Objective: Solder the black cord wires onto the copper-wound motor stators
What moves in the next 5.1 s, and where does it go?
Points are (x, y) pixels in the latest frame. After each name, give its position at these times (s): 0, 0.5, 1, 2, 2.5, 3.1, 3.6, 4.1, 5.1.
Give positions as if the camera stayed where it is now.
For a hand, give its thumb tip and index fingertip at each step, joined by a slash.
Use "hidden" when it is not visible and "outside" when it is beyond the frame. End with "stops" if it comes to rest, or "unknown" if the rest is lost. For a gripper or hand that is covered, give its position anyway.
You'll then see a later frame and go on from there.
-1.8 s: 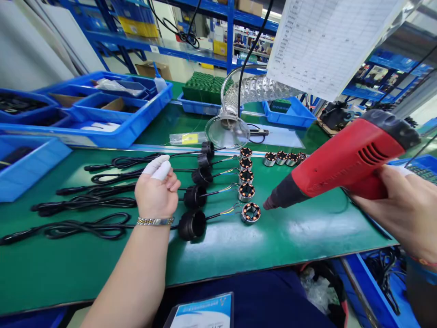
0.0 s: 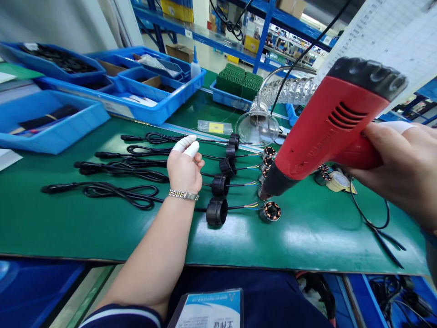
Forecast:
red heat gun: (329, 128) (327, 130) (329, 132) (311, 112) (307, 109) (309, 109) (312, 111) (311, 110) (298, 101)
left hand: (200, 145)/(196, 137) (201, 144)/(196, 137) (201, 145)/(197, 137) (203, 146)/(199, 138) (204, 146)/(200, 138) (204, 146)/(200, 138) (204, 146)/(199, 138) (204, 145)/(199, 137) (213, 148)/(209, 141)
right hand: (342, 163)/(367, 141) (340, 167)/(371, 152) (344, 171)/(377, 155) (323, 137)/(349, 122) (316, 138)/(344, 120) (320, 137)/(347, 120) (326, 137)/(354, 126) (326, 136)/(353, 123) (316, 117)/(331, 105)

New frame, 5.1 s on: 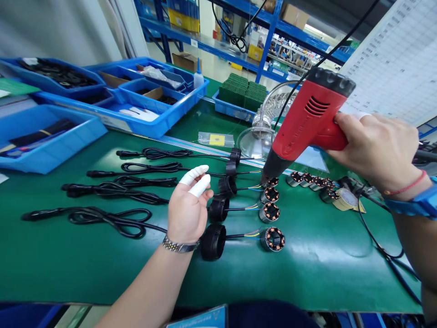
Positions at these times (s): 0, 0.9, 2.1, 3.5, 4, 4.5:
red heat gun: (306, 123) (312, 127) (297, 110) (299, 103) (301, 106) (301, 108)
right hand: (327, 142)/(345, 130) (325, 151)/(353, 133) (314, 128)/(328, 114) (318, 123)/(327, 110) (321, 125)/(332, 112) (321, 128)/(332, 113)

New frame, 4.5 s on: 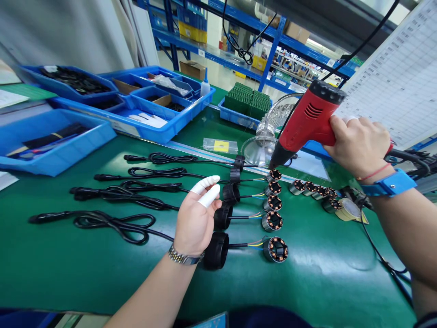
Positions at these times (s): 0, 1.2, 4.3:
red heat gun: (306, 120) (311, 131) hidden
left hand: (220, 186)/(218, 177) (219, 185)/(217, 177) (143, 222)/(174, 191)
right hand: (325, 140)/(336, 126) (325, 155)/(345, 140) (307, 247)/(302, 229)

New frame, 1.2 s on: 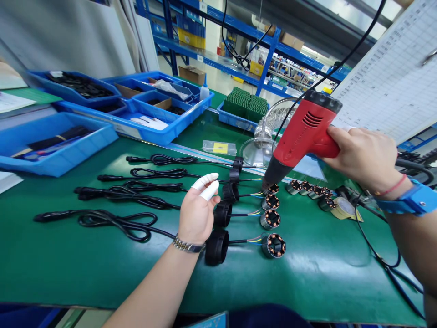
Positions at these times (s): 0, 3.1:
left hand: (220, 183)/(217, 176) (145, 220)/(175, 190)
right hand: (318, 155)/(335, 140) (303, 242)/(298, 225)

